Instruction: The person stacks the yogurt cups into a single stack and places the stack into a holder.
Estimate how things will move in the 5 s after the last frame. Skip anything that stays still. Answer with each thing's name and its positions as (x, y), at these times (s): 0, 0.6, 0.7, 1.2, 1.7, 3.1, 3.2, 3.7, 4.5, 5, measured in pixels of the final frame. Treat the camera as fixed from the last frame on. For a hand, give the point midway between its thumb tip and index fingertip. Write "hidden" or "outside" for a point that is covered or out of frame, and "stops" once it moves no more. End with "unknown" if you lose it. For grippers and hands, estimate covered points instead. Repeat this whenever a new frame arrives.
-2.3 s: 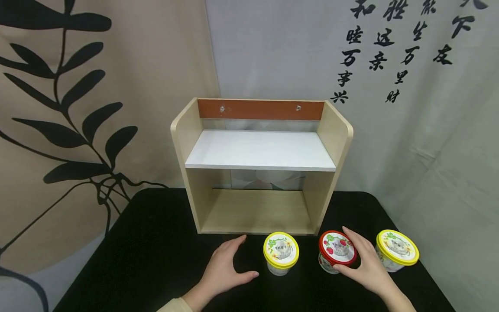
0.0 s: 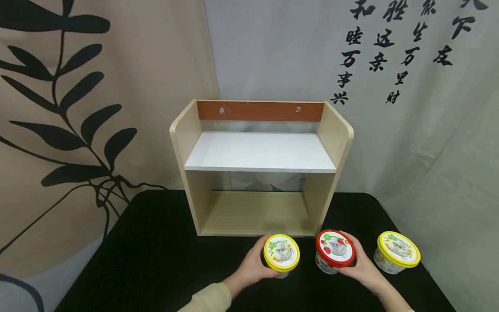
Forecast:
yogurt cup with yellow lid: (281, 256) (281, 256) (281, 256) (277, 257) (270, 260) stops
yogurt cup with red lid: (334, 251) (324, 237) (320, 235) (299, 234) (281, 236) (274, 239) stops
left hand: (274, 253) (274, 253) (273, 253) (271, 253) (264, 252) stops
right hand: (334, 246) (324, 232) (320, 231) (298, 230) (281, 231) (303, 235) (309, 235) (342, 232) (395, 235) (410, 242)

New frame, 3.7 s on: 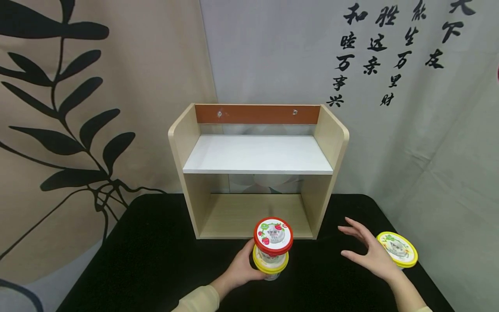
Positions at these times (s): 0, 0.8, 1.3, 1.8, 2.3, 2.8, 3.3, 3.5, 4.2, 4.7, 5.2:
yogurt cup with yellow lid: (397, 250) (397, 250) (397, 250) (397, 250) (397, 250) (393, 253) (388, 249) (381, 246) (347, 235) (326, 227) (314, 218)
right hand: (339, 233) (392, 235) (407, 242) (409, 250) (401, 251) (388, 250) (385, 248) (382, 244) (347, 233) (326, 223) (314, 215)

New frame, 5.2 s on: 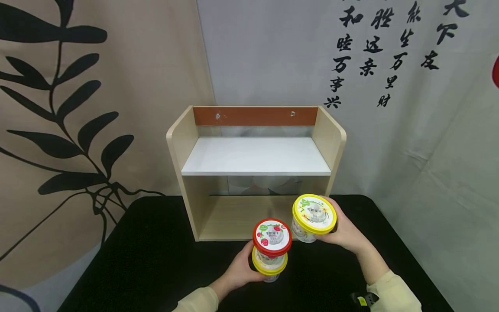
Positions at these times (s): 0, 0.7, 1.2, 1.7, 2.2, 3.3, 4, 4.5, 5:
yogurt cup with yellow lid: (313, 218) (293, 214) (278, 219) (274, 221) stops
left hand: (262, 256) (262, 256) (262, 256) (262, 256) (262, 256) (257, 255) (230, 252) (207, 239) (188, 226)
right hand: (312, 215) (291, 210) (277, 215) (273, 216) (273, 217) (284, 230) (283, 249) (277, 253) (275, 254)

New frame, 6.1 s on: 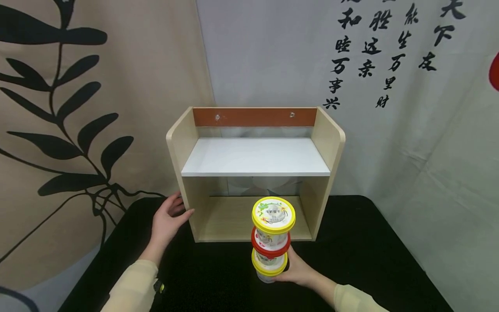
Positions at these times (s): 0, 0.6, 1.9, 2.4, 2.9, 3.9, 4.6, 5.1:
yogurt cup with yellow lid: (269, 268) (270, 268) (273, 242) (272, 227) (273, 209) (271, 179) (264, 164) (262, 158)
yogurt cup with red lid: (271, 248) (271, 248) (276, 218) (277, 200) (278, 179) (276, 144) (267, 131) (263, 126)
yogurt cup with yellow lid: (273, 221) (274, 221) (282, 184) (283, 163) (286, 136) (284, 94) (271, 85) (266, 82)
right hand: (267, 255) (267, 256) (273, 229) (271, 215) (272, 197) (269, 166) (262, 152) (259, 146)

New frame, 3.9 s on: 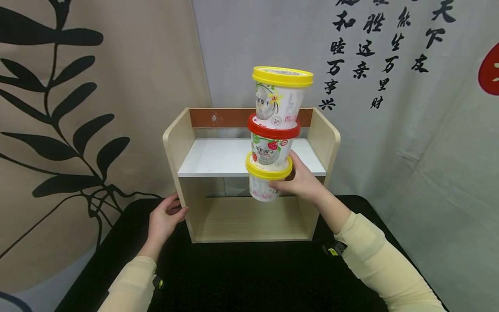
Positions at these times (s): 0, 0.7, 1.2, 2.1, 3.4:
yogurt cup with yellow lid: (267, 179) (260, 164) (259, 158) (257, 148) (258, 145)
yogurt cup with red lid: (272, 145) (263, 131) (260, 127) (258, 118) (258, 115)
yogurt cup with yellow lid: (280, 95) (267, 86) (262, 83) (259, 80) (261, 78)
right hand: (266, 166) (258, 153) (256, 147) (255, 137) (266, 139)

